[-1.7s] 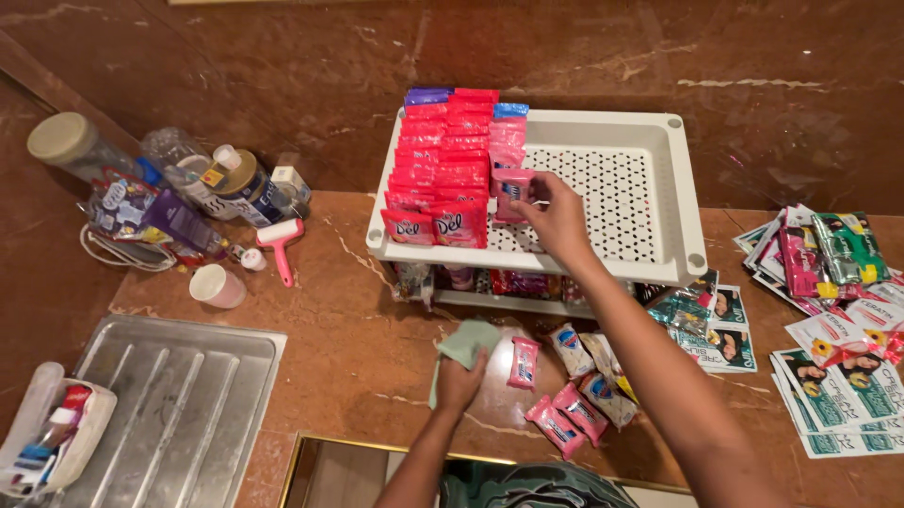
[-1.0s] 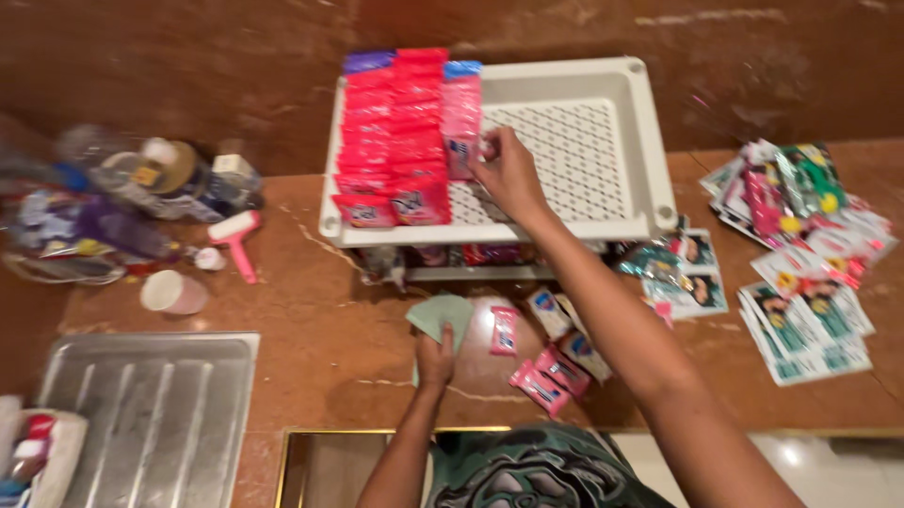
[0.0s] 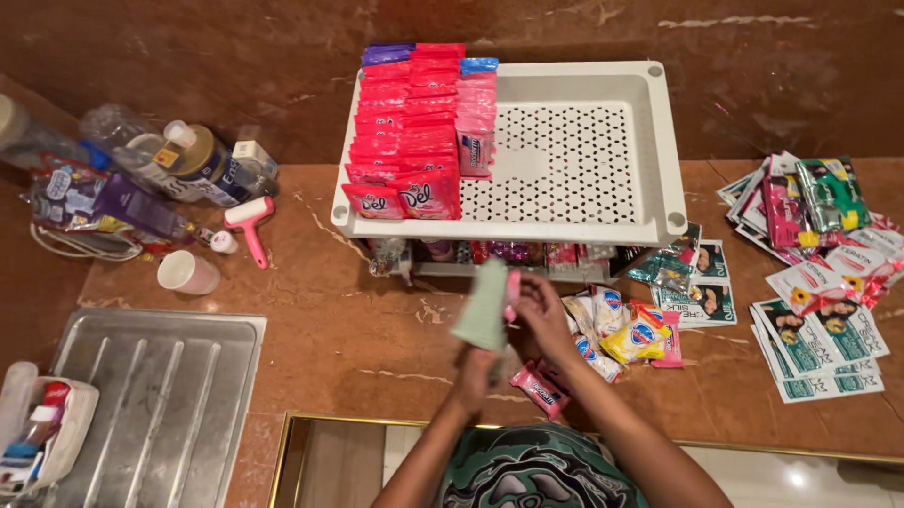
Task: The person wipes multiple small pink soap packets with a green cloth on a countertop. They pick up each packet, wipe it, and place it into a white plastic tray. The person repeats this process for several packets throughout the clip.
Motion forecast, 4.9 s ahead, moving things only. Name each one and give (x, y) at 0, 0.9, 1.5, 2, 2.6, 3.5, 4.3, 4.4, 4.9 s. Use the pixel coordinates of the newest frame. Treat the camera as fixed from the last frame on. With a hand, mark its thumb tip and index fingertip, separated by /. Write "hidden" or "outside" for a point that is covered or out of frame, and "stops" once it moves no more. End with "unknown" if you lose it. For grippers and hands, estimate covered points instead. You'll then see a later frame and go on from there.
green cloth: (484, 310) (490, 268) (505, 294) (511, 292) (496, 284) (448, 262) (510, 297) (483, 275) (499, 294)
pink soap packet: (511, 296) (520, 281) (527, 269) (526, 265) (502, 312) (488, 316) (498, 269) (491, 288) (501, 287)
left hand: (492, 342)/(507, 333) (518, 310)/(521, 281) (528, 320)/(533, 294) (535, 316)/(530, 288) (461, 276)/(478, 256) (441, 282)/(473, 256) (493, 292)/(497, 263) (459, 273)/(480, 251) (467, 266)/(476, 258)
right hand: (515, 303)/(517, 279) (522, 322)/(524, 288) (536, 308)/(533, 277) (526, 308)/(528, 274) (515, 335)/(506, 297) (503, 347)/(499, 296) (509, 335)/(512, 280) (504, 357)/(499, 298) (517, 347)/(505, 303)

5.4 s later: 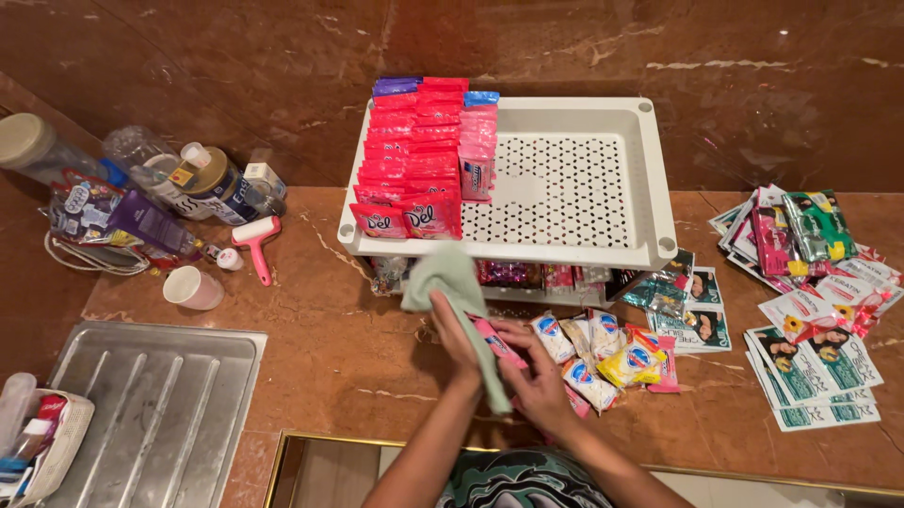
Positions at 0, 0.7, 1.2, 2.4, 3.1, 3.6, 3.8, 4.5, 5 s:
green cloth: (455, 299) (476, 298) (489, 294) (507, 341) (474, 304) (482, 325) (512, 334) (454, 313) (460, 329)
pink soap packet: (496, 343) (499, 304) hidden (512, 334) (515, 336) (553, 296) (539, 290) (531, 277) (479, 168)
left hand: (435, 300)/(453, 286) (470, 319)/(480, 283) (488, 295)/(495, 273) (487, 297)/(496, 302) (467, 289)/(474, 295) (469, 325)/(473, 325) (498, 332)/(517, 337) (438, 311)/(447, 303) (493, 338)/(487, 317)
right hand: (499, 362)/(497, 332) (525, 358)/(506, 300) (528, 357)/(512, 310) (520, 352)/(508, 321) (527, 347)/(523, 325) (576, 314)/(574, 303) (547, 312)/(561, 296) (542, 297)/(550, 276) (479, 173)/(483, 153)

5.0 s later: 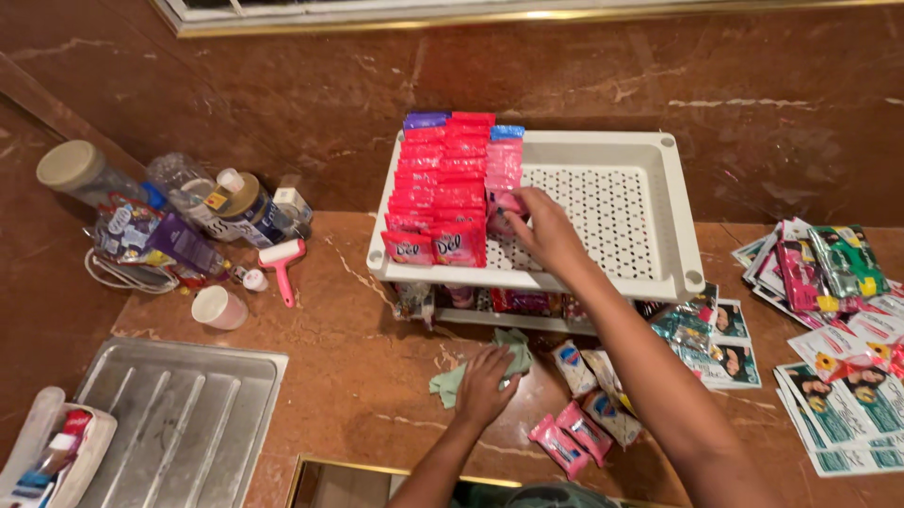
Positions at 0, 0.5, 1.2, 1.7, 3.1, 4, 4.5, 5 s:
green cloth: (483, 367) (484, 365) (479, 378) (428, 368) (428, 368) (428, 368) (428, 368) (437, 374)
pink soap packet: (504, 206) (504, 214) (511, 227) stops
pink soap packet: (559, 446) (559, 446) (559, 446) (559, 446) (559, 446) (490, 388) (488, 378) (474, 400)
pink soap packet: (585, 430) (585, 430) (585, 430) (585, 430) (585, 430) (515, 383) (522, 383) (502, 392)
pink soap packet: (696, 401) (696, 401) (696, 401) (696, 401) (696, 401) (696, 401) (714, 390) (639, 381)
white soap packet: (612, 418) (612, 418) (612, 418) (612, 418) (594, 384) (614, 433) stops
left hand: (517, 377)/(511, 355) (517, 370)/(508, 349) (521, 380)/(506, 345) (558, 419)/(554, 377) (483, 398)/(473, 367) (559, 424)/(564, 400) (543, 411)/(544, 389) (464, 384)/(455, 370)
right hand: (508, 215)/(512, 195) (500, 218)/(518, 186) (539, 272)/(553, 261) (653, 431)/(661, 427) (603, 398)/(605, 376) (653, 424)/(663, 414) (709, 394)/(721, 386) (646, 384)/(651, 376)

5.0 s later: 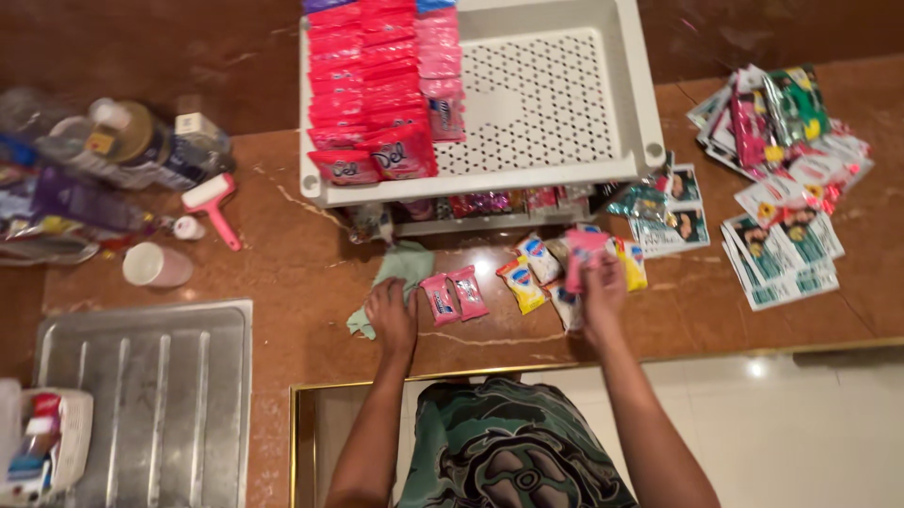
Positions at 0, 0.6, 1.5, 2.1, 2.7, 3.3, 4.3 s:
green cloth: (394, 282) (513, 278) (474, 248) (452, 242) (412, 241) (434, 242) (442, 249)
pink soap packet: (585, 258) (466, 239) (445, 251) (429, 261) (413, 280) (417, 224) (425, 226)
left hand: (414, 290)/(403, 278) (478, 309)/(471, 267) (442, 282)/(416, 241) (415, 265)/(407, 235) (391, 255)/(414, 236) (403, 264)/(425, 238) (427, 262)/(433, 232)
right hand: (591, 260)/(596, 252) (483, 280)/(476, 250) (465, 266)/(448, 243) (419, 281)/(417, 235) (414, 308)/(408, 259) (431, 289)/(426, 227) (434, 300)/(432, 227)

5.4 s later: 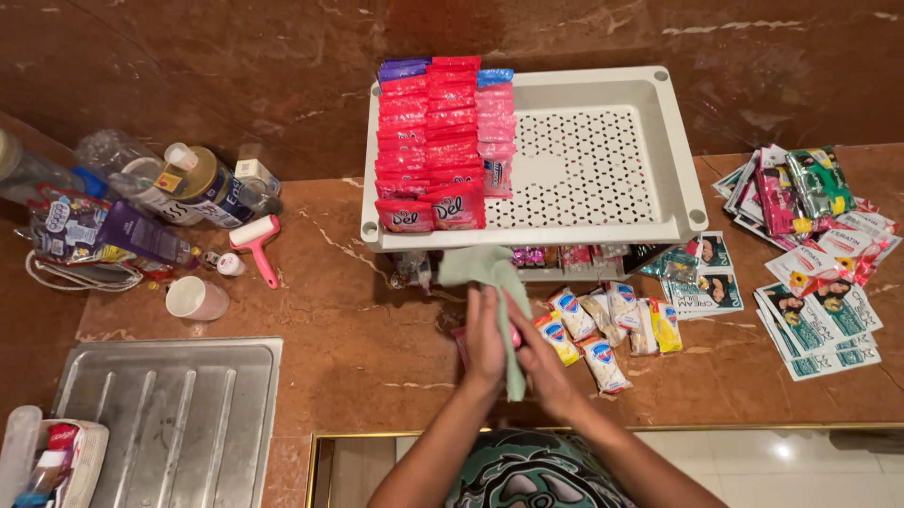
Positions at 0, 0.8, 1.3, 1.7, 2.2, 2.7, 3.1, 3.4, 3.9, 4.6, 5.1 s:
green cloth: (492, 289) (486, 304) (500, 291) (529, 312) (510, 306) (495, 287) (479, 272) (490, 279) (493, 279) (502, 294) (499, 296)
pink soap packet: (514, 336) (520, 322) (511, 284) (534, 261) (506, 268) (507, 272) (494, 281) (492, 275) (493, 278) stops
left hand: (486, 288)/(498, 267) (469, 281)/(472, 264) (473, 320)/(499, 281) (527, 330)/(531, 285) (509, 318)/(513, 286) (504, 309)/(508, 279) (487, 293)/(492, 263) (477, 290)/(490, 262) (476, 288)/(493, 263) (501, 308)/(508, 282) (486, 306)/(513, 284)
right hand: (521, 353)/(504, 300) (529, 338)/(528, 312) (519, 308)/(520, 285) (533, 287)/(533, 267) (515, 298)/(516, 267) (520, 305)/(514, 277) (515, 325)/(505, 294) (512, 327)/(504, 294) (514, 326)/(504, 292) (522, 314)/(514, 280) (515, 311)/(512, 280)

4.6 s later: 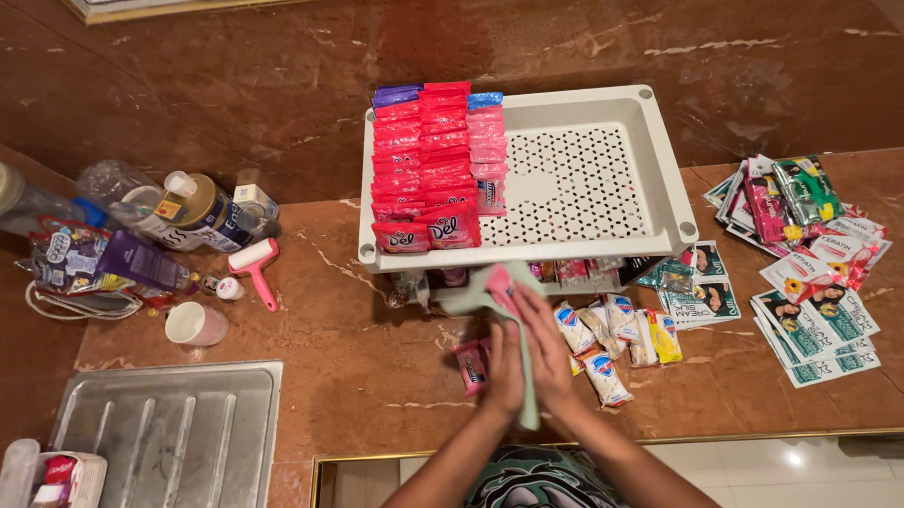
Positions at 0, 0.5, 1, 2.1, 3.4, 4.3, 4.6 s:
green cloth: (503, 310) (500, 312) (500, 319) (486, 307) (483, 283) (450, 274) (497, 307)
pink soap packet: (503, 291) (500, 293) (519, 287) (523, 285) (507, 348) (495, 335) (501, 275)
left hand: (502, 325)/(508, 299) (488, 323)/(513, 301) (508, 333)/(509, 307) (515, 331)/(523, 315) (483, 300)/(493, 297) (460, 311)/(468, 272) (516, 342)/(502, 295)
right hand: (523, 330)/(514, 296) (516, 327)/(512, 297) (533, 307)/(530, 285) (526, 309)/(536, 282) (515, 360)/(505, 320) (519, 360)/(495, 302) (539, 330)/(508, 293)

